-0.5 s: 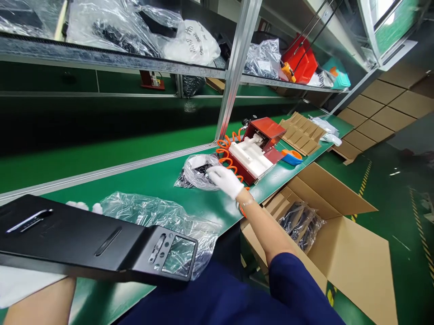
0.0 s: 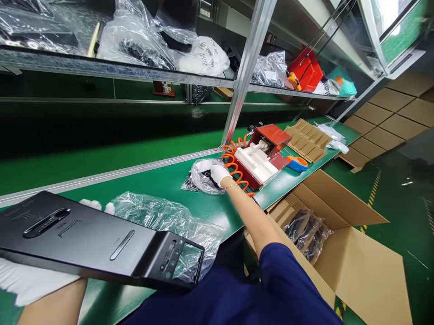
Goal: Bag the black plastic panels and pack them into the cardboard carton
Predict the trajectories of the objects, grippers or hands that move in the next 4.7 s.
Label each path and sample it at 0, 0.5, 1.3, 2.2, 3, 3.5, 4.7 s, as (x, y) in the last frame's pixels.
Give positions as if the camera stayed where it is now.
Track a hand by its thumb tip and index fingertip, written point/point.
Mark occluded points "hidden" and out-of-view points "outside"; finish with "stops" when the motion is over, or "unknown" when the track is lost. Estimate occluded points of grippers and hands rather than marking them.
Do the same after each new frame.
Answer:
long black plastic panel: hidden (141, 227) (163, 230) (158, 233) (168, 238) stops
small black button insert: hidden hidden (165, 179) (173, 174) (131, 198) (134, 194) (129, 201)
right hand: (212, 174)/(208, 174) (206, 170)/(208, 169) (160, 177)/(162, 172) (169, 170)/(180, 172) (134, 190)/(149, 193) (144, 181)/(147, 173) (140, 183)/(140, 176)

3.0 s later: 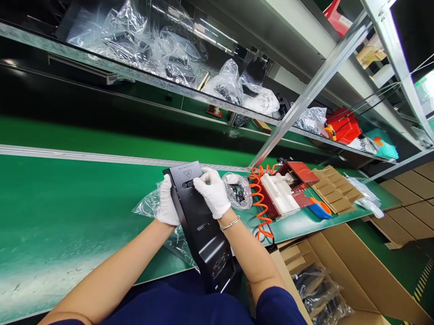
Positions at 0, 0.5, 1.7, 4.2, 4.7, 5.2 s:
long black plastic panel: (202, 226) (200, 224) (198, 224) (307, 220) (297, 204) (297, 204)
left hand: (168, 174)/(186, 172) (165, 172)/(188, 172) (158, 174)/(192, 171) (204, 209)/(203, 209) (203, 209)/(203, 209) (204, 213)/(205, 209)
right hand: (193, 179)/(201, 185) (200, 175)/(201, 170) (203, 175)/(199, 170) (334, 248)/(337, 251) unknown

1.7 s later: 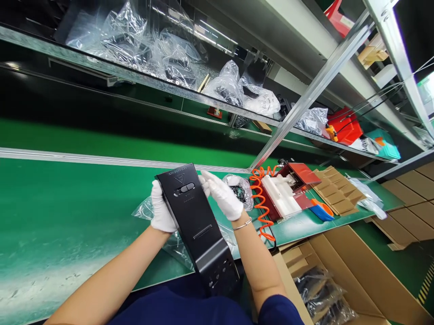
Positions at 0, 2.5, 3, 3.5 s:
long black plastic panel: (199, 227) (309, 221) (299, 205) (299, 205)
left hand: (157, 177)/(192, 173) (204, 211)/(203, 211) (203, 212)/(203, 211) (204, 216)/(205, 211)
right hand: (203, 178)/(199, 172) (337, 250)/(340, 253) unknown

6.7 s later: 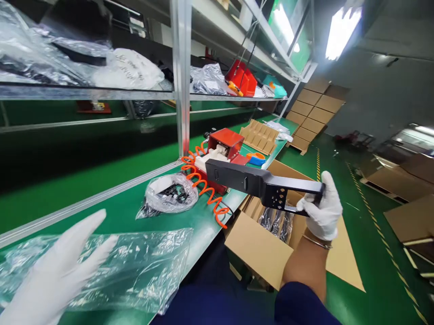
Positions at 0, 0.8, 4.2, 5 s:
long black plastic panel: (261, 184) (65, 207) (178, 207) (163, 242)
left hand: (111, 243)/(100, 212) (88, 240)/(80, 251) (61, 234)/(79, 243) (56, 265)/(64, 263)
right hand: (299, 198)/(322, 174) (112, 274)/(139, 218) (232, 190)/(236, 190) (225, 202)/(225, 195)

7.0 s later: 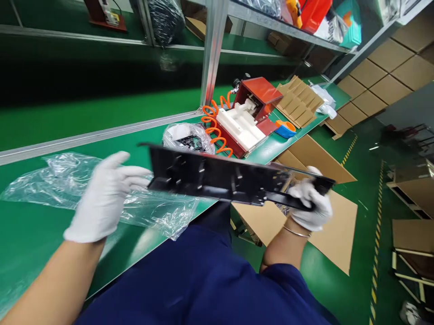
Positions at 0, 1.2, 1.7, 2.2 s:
long black plastic panel: (234, 179) (256, 200) (185, 185) (120, 194)
clear plastic bag: (88, 190) (98, 188) (116, 189) (117, 192)
left hand: (130, 169)/(133, 157) (169, 190)/(169, 195) (187, 194)/(189, 195) (195, 209)/(197, 211)
right hand: (308, 192)/(309, 175) (306, 209)/(312, 189) (234, 187)/(237, 184) (194, 177)/(193, 174)

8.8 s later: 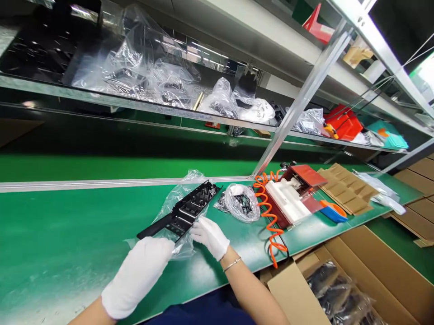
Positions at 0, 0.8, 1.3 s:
long black plastic panel: (180, 215) (242, 224) (252, 239)
clear plastic bag: (180, 208) (157, 223) (141, 207)
left hand: (167, 251)/(172, 261) (156, 209)/(159, 209) (198, 227)/(197, 231)
right hand: (196, 219)/(190, 219) (239, 236)/(236, 230) (250, 246)/(249, 243)

